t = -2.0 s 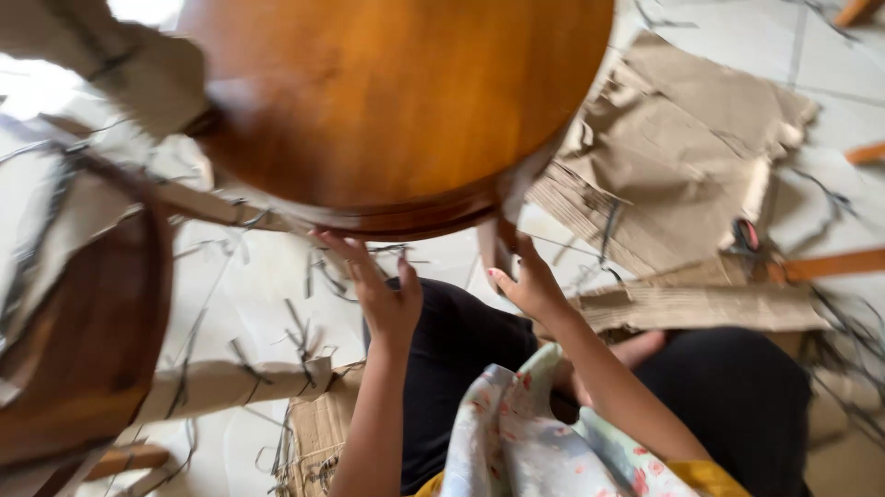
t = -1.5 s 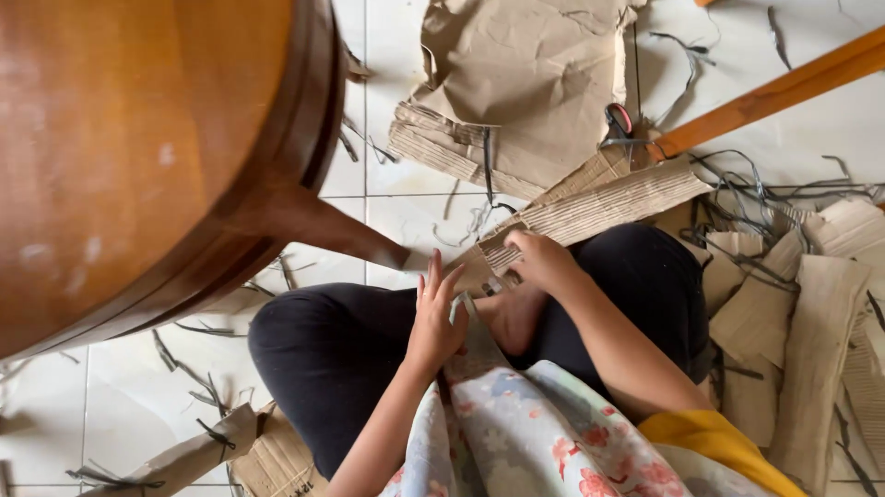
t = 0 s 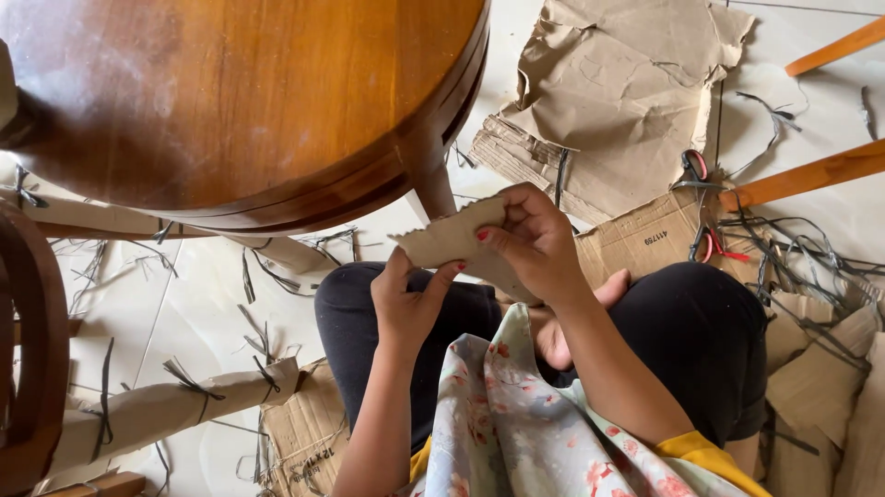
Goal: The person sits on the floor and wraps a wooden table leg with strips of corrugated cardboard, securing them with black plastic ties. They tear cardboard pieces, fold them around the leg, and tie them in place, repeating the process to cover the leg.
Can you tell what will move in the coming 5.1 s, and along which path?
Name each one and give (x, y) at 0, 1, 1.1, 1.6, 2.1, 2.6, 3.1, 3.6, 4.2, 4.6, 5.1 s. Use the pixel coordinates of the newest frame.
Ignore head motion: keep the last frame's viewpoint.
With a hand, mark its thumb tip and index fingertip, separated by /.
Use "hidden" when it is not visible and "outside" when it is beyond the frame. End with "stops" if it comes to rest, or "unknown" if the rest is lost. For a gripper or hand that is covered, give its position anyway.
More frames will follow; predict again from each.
corrugated cardboard strip: (467, 246) (462, 220) (466, 220) (446, 229) (445, 238) stops
tangle of black plastic ties: (802, 262) (802, 262) (802, 262) (802, 262) (802, 262) (802, 262) (802, 262) (802, 262) (802, 262) (802, 262) (798, 284)
left hand: (454, 266)/(429, 253) (449, 262)/(415, 237) (452, 259)/(429, 224) (417, 230)/(413, 223) (423, 237)/(400, 220) (477, 300)/(441, 308) (631, 315)/(645, 331) (751, 357)/(761, 379) (774, 357)/(795, 368) (790, 347)/(805, 357) (742, 335)/(732, 333)
right hand: (486, 233)/(497, 209) (491, 234)/(483, 201) (489, 235)/(479, 216) (469, 192)/(464, 180) (459, 214)/(454, 209) (513, 242)/(512, 219) (618, 292)/(614, 287) (744, 334)/(736, 327) (771, 321)/(780, 312) (758, 279)/(862, 241) (737, 282)/(728, 287)

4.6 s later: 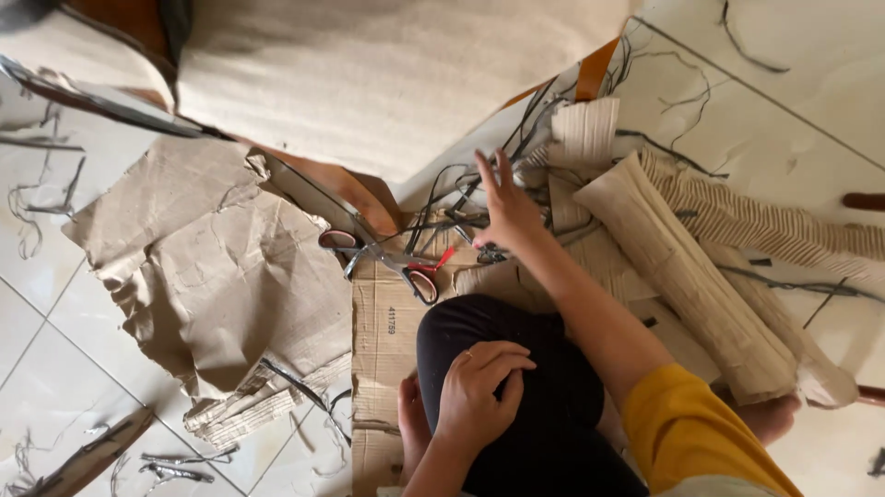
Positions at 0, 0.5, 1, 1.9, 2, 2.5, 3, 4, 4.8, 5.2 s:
black plastic tie: hidden hidden hidden (343, 437) (343, 429) outside outside hidden outside outside
tangle of black plastic ties: (463, 200) (482, 261) (358, 422) outside outside outside stops
left hand: (517, 370)/(532, 368) (487, 397)/(480, 408) outside outside outside outside outside outside outside outside
right hand: (477, 246)/(479, 148) (451, 318)/(456, 318) (393, 469)/(396, 450) (333, 466)/(324, 440) (326, 449)/(323, 432) outside outside outside outside outside

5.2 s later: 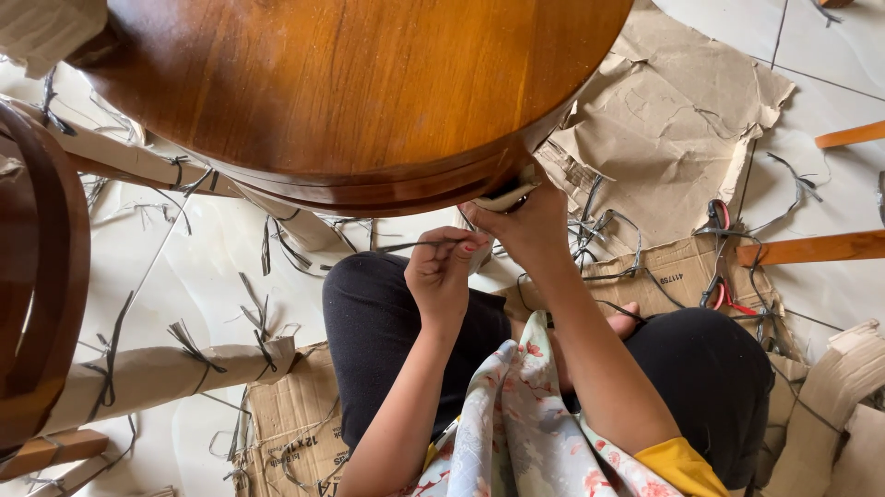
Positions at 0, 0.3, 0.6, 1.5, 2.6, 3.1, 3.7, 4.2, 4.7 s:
corrugated cardboard strip: (495, 210) (501, 220) (502, 202) (507, 197) (510, 193) (513, 195) (508, 197) (510, 208) (510, 208)
black plastic tie: (436, 243) (461, 230) (536, 202) (553, 199) (523, 233) (532, 240) (535, 194) (524, 209) (475, 213)
left hand: (470, 238)/(465, 234) (492, 227)/(490, 226) (514, 221)/(513, 202) (527, 196)/(535, 177) (519, 211)/(543, 201) (522, 222)/(545, 216) (507, 220)/(523, 225) (507, 217)/(500, 216) (452, 215)/(456, 215)
right hand: (460, 202)/(496, 175) (492, 204)/(525, 175) (551, 209)/(545, 211) (592, 217)/(582, 225) (545, 187)/(557, 170) (526, 207)/(523, 201) (516, 211)/(523, 199) (573, 191)/(555, 220) (507, 257)/(514, 273)

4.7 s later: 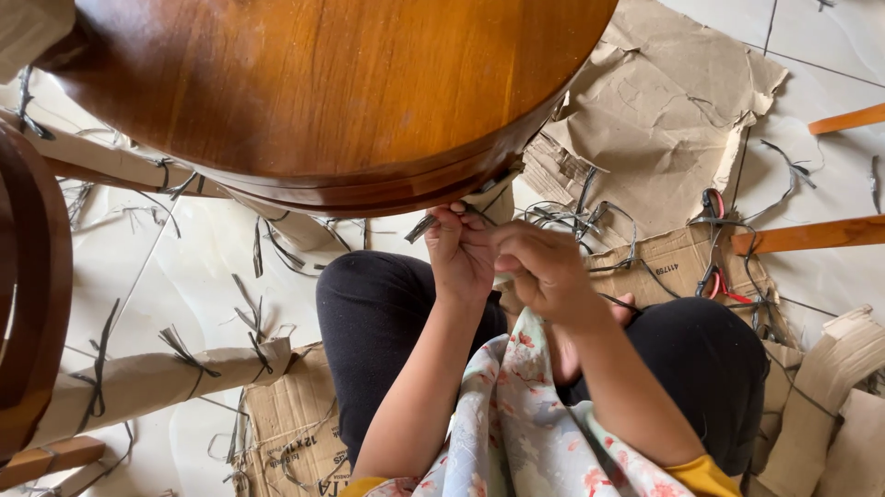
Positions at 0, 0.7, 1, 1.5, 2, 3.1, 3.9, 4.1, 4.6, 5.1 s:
corrugated cardboard strip: (495, 200) (495, 200) (495, 200) (491, 221) (486, 230) (483, 210) stops
black plastic tie: (463, 210) (471, 203) (475, 209) (517, 190) (519, 198) (507, 188) (501, 188) (502, 187) (499, 188) (512, 178)
left hand: (441, 212)/(446, 212) (489, 219)/(462, 199) (494, 197)/(487, 193) (504, 195)/(503, 186) (499, 194)/(511, 186) (489, 208)/(482, 201) (494, 208)/(468, 198) (488, 205)/(459, 201) (468, 197)/(446, 212) (448, 220)/(415, 191)
right hand: (495, 254)/(503, 270) (514, 184)/(530, 196) (517, 187)/(534, 200) (529, 242)/(536, 254) (500, 236)/(504, 241) (508, 200)/(502, 198) (510, 202)/(508, 202) (501, 207)/(503, 204) (517, 184)/(521, 193) (524, 198)/(538, 171)

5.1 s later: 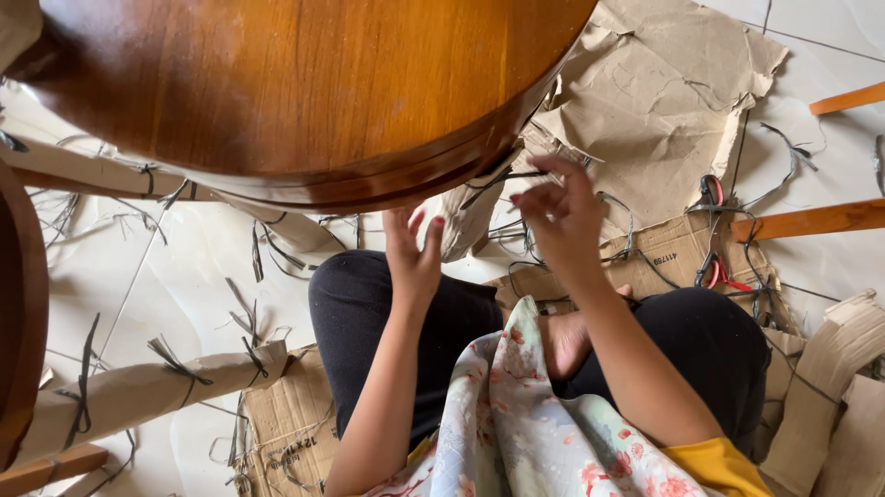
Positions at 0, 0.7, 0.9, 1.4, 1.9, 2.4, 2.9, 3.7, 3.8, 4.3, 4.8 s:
corrugated cardboard strip: (470, 214) (487, 206) (484, 208) (476, 208) stops
black plastic tie: hidden hidden hidden (568, 264) (547, 247) (576, 241) (601, 239) (561, 228) (563, 240) (595, 183) (569, 167)
left hand: (440, 218)/(405, 189) (475, 240)/(442, 216) (475, 240)/(444, 219) (510, 299)/(501, 286) (507, 288)/(517, 278) (516, 289)/(520, 281) (533, 300)/(532, 282) (533, 305)/(549, 271) (512, 322)/(535, 305) (443, 445)/(469, 445) (410, 225)/(406, 201)
right hand: (515, 195)/(528, 166) (493, 248)/(506, 227) (520, 306)/(518, 297) (576, 275)/(575, 271) (520, 272)/(525, 263) (580, 260)/(573, 255) (613, 268)/(611, 256) (571, 238)/(566, 235) (571, 245)/(572, 245) (598, 179)/(595, 177) (552, 165)/(552, 152)

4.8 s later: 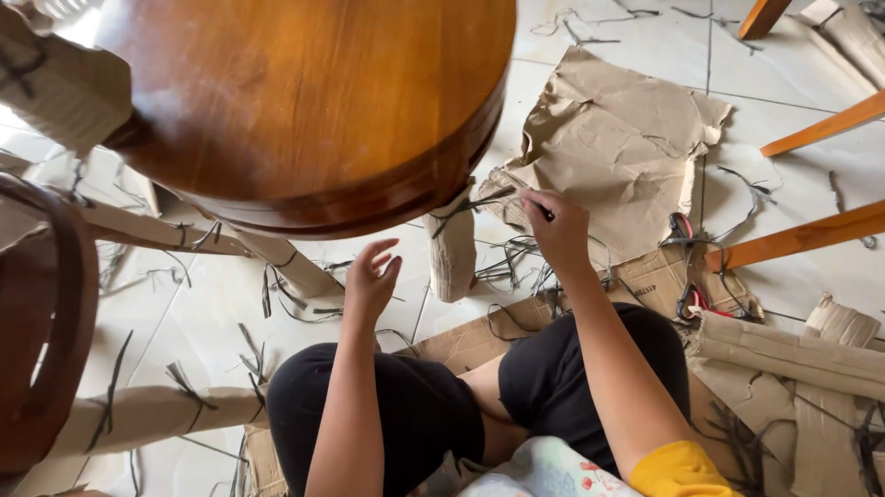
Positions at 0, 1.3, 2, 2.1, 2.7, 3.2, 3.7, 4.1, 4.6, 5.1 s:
black plastic tie: (532, 204) (489, 248) (488, 248) (483, 253) (478, 245) (465, 253) (452, 255) (449, 261) (444, 262) (439, 260)
left hand: (400, 261)/(397, 241) (425, 265)/(426, 267) (446, 264)/(457, 263) (448, 263)/(463, 259) (462, 257)/(472, 241) (456, 255)/(465, 257) (441, 249)/(439, 242) (430, 256)/(432, 258) (445, 268)/(452, 269) (426, 245)/(436, 248)
right hand: (518, 203)/(518, 193) (467, 265)/(483, 241) (472, 257)/(499, 235) (490, 246)/(497, 245) (486, 273)/(486, 274) (463, 253)/(461, 244) (465, 257)/(447, 258) (464, 262)/(463, 268) (453, 266)/(453, 264) (439, 281)/(450, 282)

